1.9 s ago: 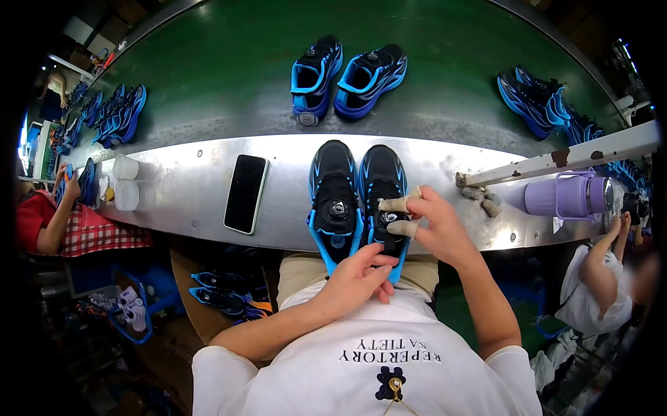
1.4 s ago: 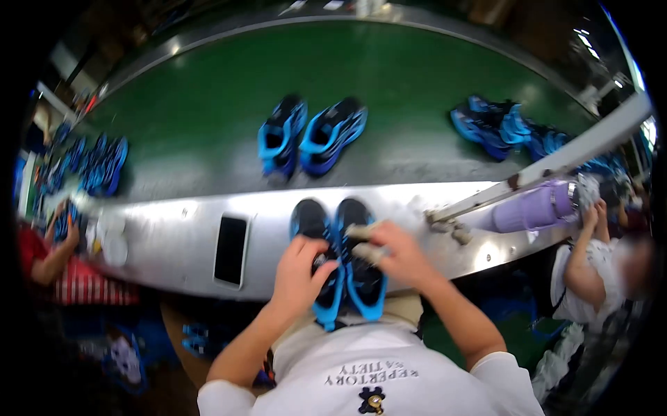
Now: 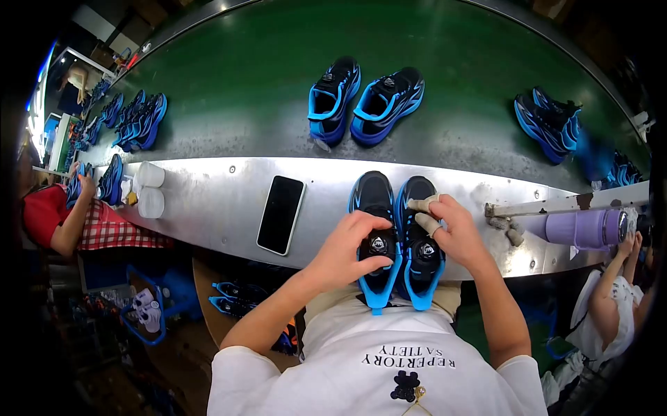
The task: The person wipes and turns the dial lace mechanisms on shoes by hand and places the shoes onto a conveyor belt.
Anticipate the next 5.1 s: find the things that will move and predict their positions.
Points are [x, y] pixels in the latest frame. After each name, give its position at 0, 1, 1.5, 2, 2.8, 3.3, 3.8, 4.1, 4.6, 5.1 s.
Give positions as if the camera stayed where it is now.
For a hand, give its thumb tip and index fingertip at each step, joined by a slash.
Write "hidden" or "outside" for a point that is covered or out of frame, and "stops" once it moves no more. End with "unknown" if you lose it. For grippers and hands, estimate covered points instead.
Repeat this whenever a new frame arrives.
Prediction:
black and blue sneaker (left foot): [374, 234] [388, 233] [396, 233] [406, 233] [419, 235] [421, 234] [426, 232] [431, 234] [435, 233] [418, 110]
black and blue sneaker (right foot): [420, 237] [436, 235] [458, 226] [458, 226] [458, 226] [458, 226] [458, 226] [458, 226] [485, 242] [457, 126]
left hand: [387, 255]/[390, 229] [395, 261]/[400, 244] [406, 253]/[393, 235] [417, 250]/[398, 237] [401, 278]/[400, 268] [418, 280]/[426, 273] [422, 271]/[434, 270] [428, 273]/[438, 269] [466, 307]/[471, 286] [447, 154]/[446, 141]
right hand: [423, 220]/[414, 206] [439, 216]/[431, 204] [414, 263]/[410, 227] [419, 272]/[421, 231] [432, 262]/[420, 234] [433, 258]/[431, 238] [439, 261]/[432, 241] [445, 259]/[437, 240] [508, 223]/[501, 212] [509, 234]/[509, 226]

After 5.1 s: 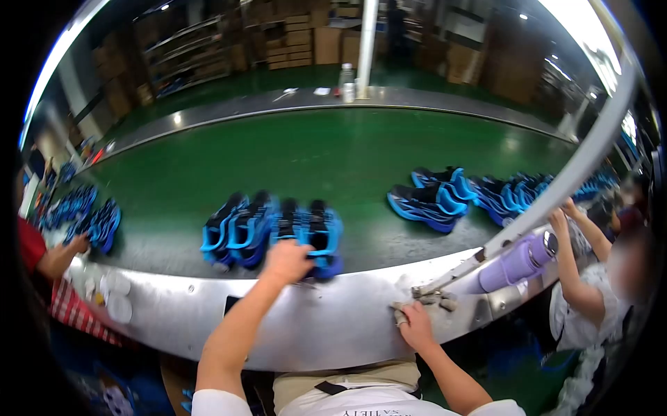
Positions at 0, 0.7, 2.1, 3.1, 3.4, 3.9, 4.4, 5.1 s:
black and blue sneaker (left foot): [289, 231] [243, 228] stops
black and blue sneaker (right foot): [322, 237] [271, 226] stops
left hand: [312, 264]/[311, 253] [344, 347]/[354, 334] [401, 359]/[406, 348] [357, 360]/[360, 349] [360, 359]/[361, 346] [362, 355]/[364, 340] stops
right hand: [399, 315]/[397, 308] [354, 369]/[340, 352] [436, 385]/[430, 373] [438, 395]/[443, 387] [432, 393]/[433, 382] [415, 379]/[414, 369] [409, 370]/[408, 361] [401, 363]/[392, 354]

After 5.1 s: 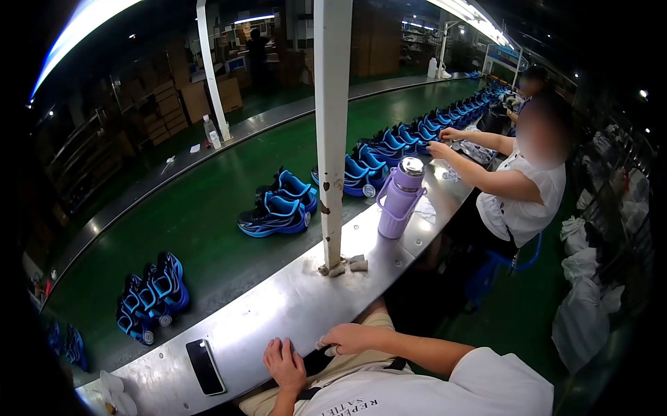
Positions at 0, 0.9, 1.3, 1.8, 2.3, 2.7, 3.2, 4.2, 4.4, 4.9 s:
black and blue sneaker (left foot): [273, 219] [272, 222] [251, 255] [260, 345] [267, 339] [267, 335] [268, 329] [279, 321] stops
black and blue sneaker (right foot): [289, 194] [283, 196] [276, 243] [276, 312] [296, 305] [298, 303] [295, 302] [312, 299] stops
left hand: [294, 355]/[288, 342] [312, 345]/[302, 331] [291, 336]/[274, 327] [263, 343]/[241, 324] [282, 349]/[284, 333] [284, 351]/[279, 331] [280, 346]/[269, 327] [300, 339]/[295, 327] [292, 332]/[288, 323] [293, 333]/[287, 328]
right hand: [332, 350]/[321, 346] [299, 227]/[296, 212] [269, 270]/[276, 255] [311, 335]/[287, 318] [309, 325]/[293, 318] [311, 322]/[298, 315] [312, 329]/[297, 321] [330, 338]/[315, 326] [325, 335]/[311, 323] [320, 322]/[309, 318]

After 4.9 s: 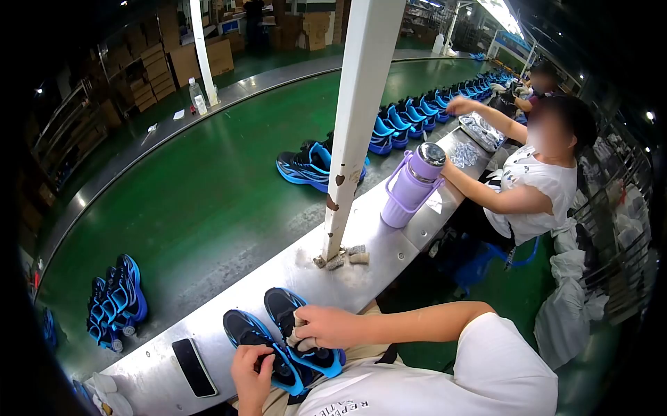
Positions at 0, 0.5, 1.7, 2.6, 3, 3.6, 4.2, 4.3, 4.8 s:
left hand: [275, 360]/[267, 354] [272, 356]/[267, 352] [264, 351]/[258, 343] [310, 350]/[321, 344] [312, 349]/[323, 344] [312, 349]/[321, 339] [313, 347]/[327, 344] stops
right hand: [306, 349]/[293, 343] [308, 348]/[291, 339] [308, 343]/[295, 333] [307, 338]/[274, 336] [306, 345]/[287, 339] [298, 340]/[268, 323] [297, 347]/[273, 333] stops

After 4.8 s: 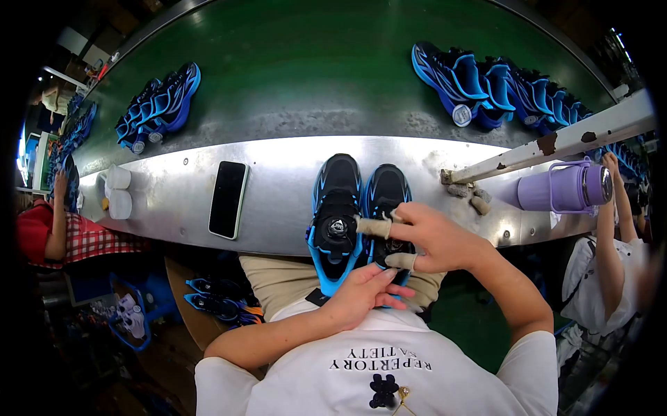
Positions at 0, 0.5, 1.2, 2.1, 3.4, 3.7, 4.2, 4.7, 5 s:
black and blue sneaker (right foot): [389, 218] [389, 219] [392, 231] [396, 237] stops
left hand: [392, 271]/[405, 270] [393, 270]/[405, 271] [376, 294]/[384, 281] [352, 248]/[357, 231] [346, 240]/[340, 216] [348, 242]/[352, 224] [352, 242]/[343, 219] [345, 244]/[354, 232] [338, 268]/[342, 247]
right hand: [387, 256]/[365, 230] [385, 259]/[367, 231] [400, 208]/[397, 179] [333, 184]/[328, 155] [331, 183]/[324, 158] [331, 182]/[325, 157] [334, 184]/[327, 157] [338, 182]/[331, 157] [398, 169]/[391, 158]

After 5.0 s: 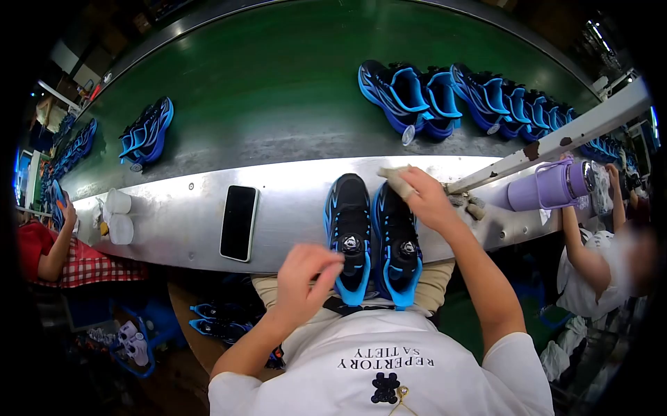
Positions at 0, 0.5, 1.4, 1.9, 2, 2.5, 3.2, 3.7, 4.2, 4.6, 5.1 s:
black and blue sneaker (left foot): [349, 235] [346, 195] [294, 93] stops
black and blue sneaker (right foot): [398, 242] [392, 223] [344, 100] stops
black and blue sneaker (left foot): [392, 96] [392, 96] [384, 133] [372, 231] [377, 234] [372, 227] [375, 224] [381, 218] [385, 222] [375, 216] [379, 222]
black and blue sneaker (right foot): [439, 102] [439, 102] [421, 158] [445, 238] [426, 237] [415, 231] stops
left hand: [344, 279]/[346, 259] [376, 228]/[367, 232] [351, 238]/[349, 222] [361, 264]/[344, 222] [367, 258]/[368, 218] [374, 268]/[389, 255] [376, 261]/[388, 247] [376, 260]/[394, 243] [384, 267]/[398, 241] [395, 267]/[389, 234] [384, 243]/[381, 235]
right hand: [392, 185]/[384, 176] [438, 224]/[431, 220] [392, 165]/[400, 161] [437, 284]/[441, 256] [433, 251]/[435, 228] [413, 258]/[408, 243] [411, 255]/[408, 240] [419, 267]/[414, 249] [424, 266]/[414, 248] [411, 269]/[412, 256] [419, 251]/[411, 244]

